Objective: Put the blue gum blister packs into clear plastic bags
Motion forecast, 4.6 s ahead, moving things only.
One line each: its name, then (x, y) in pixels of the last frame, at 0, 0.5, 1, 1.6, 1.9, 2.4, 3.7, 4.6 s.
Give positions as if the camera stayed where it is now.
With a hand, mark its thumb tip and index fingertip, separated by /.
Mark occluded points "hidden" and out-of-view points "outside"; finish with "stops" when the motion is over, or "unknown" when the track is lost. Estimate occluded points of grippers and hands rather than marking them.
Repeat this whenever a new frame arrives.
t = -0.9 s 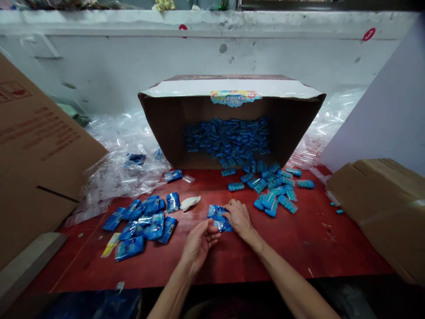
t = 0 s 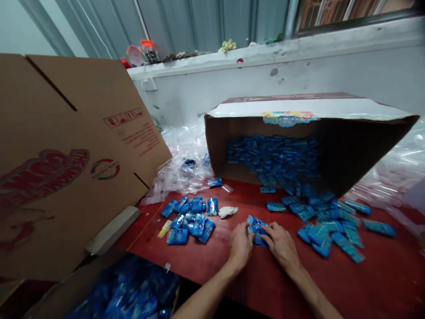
blue printed plastic bag: (258, 236) (262, 232) (260, 233) (267, 231) (266, 230) (258, 229) (263, 235) (263, 234)
blue gum blister pack: hidden hidden hidden hidden hidden (306, 229) (278, 243) (280, 246)
left hand: (255, 234)/(254, 225) (257, 229)/(251, 224) (258, 224)/(254, 232) (269, 226)/(264, 232) (269, 224)/(264, 233) (256, 225)/(256, 232) (260, 230)/(262, 238) (255, 230)/(256, 236)
right hand: (263, 235)/(260, 230) (265, 230)/(261, 230) (267, 223)/(264, 229) (272, 226)/(270, 231) (274, 224)/(271, 228) (308, 229)/(308, 219) (271, 236)/(267, 232) (278, 238)/(273, 235)

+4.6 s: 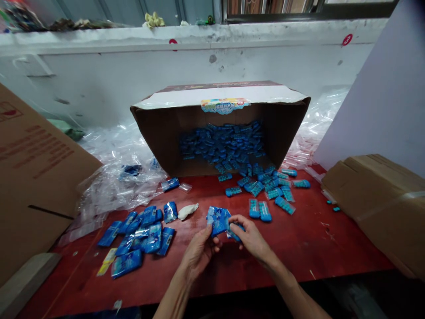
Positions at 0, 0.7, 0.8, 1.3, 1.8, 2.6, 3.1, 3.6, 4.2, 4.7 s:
blue printed plastic bag: (219, 226) (219, 231) (219, 233) (217, 230) (217, 231) (222, 233) (223, 236) (223, 236) (219, 241) (218, 245)
blue gum blister pack: (235, 231) (236, 233) (236, 233) (235, 233) (236, 234) (236, 234) (229, 238) (229, 239) (225, 244) (225, 248)
left hand: (212, 225)/(215, 231) (213, 228)/(215, 235) (213, 229)/(215, 236) (212, 226)/(213, 230) (211, 228)/(212, 231) (216, 231)/(217, 233) (217, 232)/(221, 234) (224, 238)/(231, 231) (220, 239)/(231, 234) (223, 246)/(232, 238)
right hand: (232, 225)/(229, 223) (237, 230)/(231, 226) (237, 232)/(230, 228) (236, 230)/(231, 225) (236, 229)/(231, 225) (235, 233)/(233, 228) (230, 248)/(223, 222) (232, 250)/(223, 218) (227, 260)/(224, 218) (227, 269)/(221, 223)

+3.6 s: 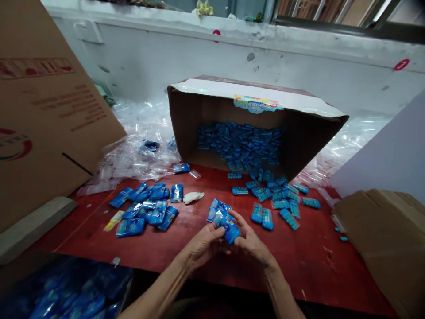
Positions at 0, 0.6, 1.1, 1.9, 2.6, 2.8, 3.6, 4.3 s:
blue printed plastic bag: (227, 228) (223, 231) (222, 234) (173, 219) (137, 209) stops
blue gum blister pack: (231, 232) (226, 235) (226, 240) hidden hidden hidden hidden hidden
blue printed plastic bag: hidden hidden (236, 222) (235, 227) (225, 232) (219, 233) (225, 223) (220, 227)
left hand: (226, 229)/(234, 226) (223, 229)/(233, 228) (225, 236)/(234, 232) (135, 213)/(152, 205) (227, 231)/(227, 234) (223, 231)/(223, 233) (229, 225)/(225, 227) (216, 227)/(215, 232)
right hand: (233, 242)/(229, 212) (226, 251)/(229, 212) (224, 259)/(225, 216) (242, 230)/(242, 220) (229, 235)/(231, 228) (227, 232)/(228, 224) (229, 223)/(224, 228) (248, 213)/(248, 208)

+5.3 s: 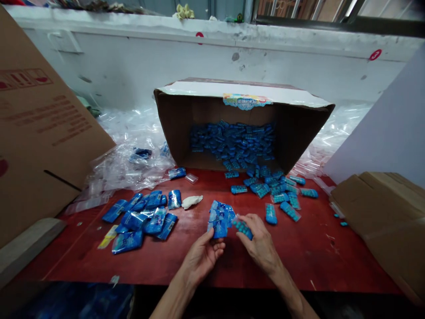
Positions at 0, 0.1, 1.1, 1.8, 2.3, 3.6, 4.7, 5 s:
blue printed plastic bag: (220, 229) (219, 232) (224, 232) (220, 229) (221, 231) (224, 238) stops
blue gum blister pack: (243, 229) (245, 224) (246, 220) (240, 237) (240, 242) (233, 242) stops
left hand: (215, 229)/(217, 233) (216, 231)/(217, 233) (215, 230)/(216, 237) (215, 229)/(217, 226) (214, 229)/(213, 230) (223, 234)/(226, 231) (228, 237)/(234, 235) (226, 236)/(231, 235)
right hand: (242, 232)/(238, 219) (244, 228)/(242, 216) (248, 226)/(248, 216) (243, 233)/(239, 232) (242, 232)/(239, 233) (235, 244)/(234, 232) (239, 245)/(233, 227) (241, 241)/(231, 232)

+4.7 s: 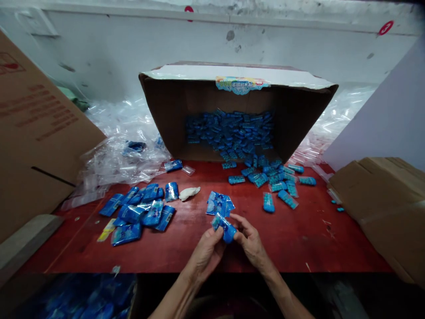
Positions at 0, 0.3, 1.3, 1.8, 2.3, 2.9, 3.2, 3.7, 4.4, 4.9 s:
blue printed plastic bag: (224, 228) (224, 228) (136, 203) stops
blue printed plastic bag: hidden hidden (219, 211) (219, 213) (215, 212) (219, 215) (224, 214) (222, 214) (221, 215) (224, 220)
blue gum blister pack: (268, 202) (268, 202) (268, 202) (268, 202) (268, 202) (268, 202) (268, 202) (262, 201) (239, 218) (239, 223)
left hand: (224, 227)/(230, 224) (222, 226)/(228, 225) (214, 208)/(207, 204) (217, 206)/(218, 209) (213, 209)/(210, 216) (215, 208)/(216, 213) (222, 209)/(220, 217) (215, 212)/(215, 220) (214, 212)/(217, 221) (219, 215)/(219, 222)
right hand: (235, 234)/(230, 217) (237, 231)/(228, 222) (228, 204)/(224, 207) (224, 210)/(220, 203) (226, 200)/(224, 204) (224, 205)/(222, 203) (227, 206)/(226, 214) (261, 204)/(261, 196) (240, 225)/(235, 210) (237, 229)/(234, 215)

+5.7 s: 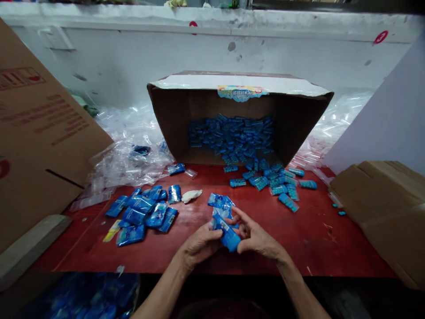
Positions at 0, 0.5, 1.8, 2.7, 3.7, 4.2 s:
blue printed plastic bag: (226, 233) (228, 227) (125, 239) stops
blue gum blister pack: (288, 202) (288, 202) (288, 202) (288, 202) (252, 207) (243, 219)
left hand: (224, 232)/(231, 221) (226, 226)/(235, 226) (221, 221)/(214, 211) (233, 216)/(233, 228) (221, 220)/(224, 228) (220, 219)/(223, 227)
right hand: (236, 252)/(232, 209) (234, 236)/(232, 214) (233, 222)/(233, 225) (234, 218)/(234, 228) (259, 204)/(255, 193) (251, 225)/(252, 209)

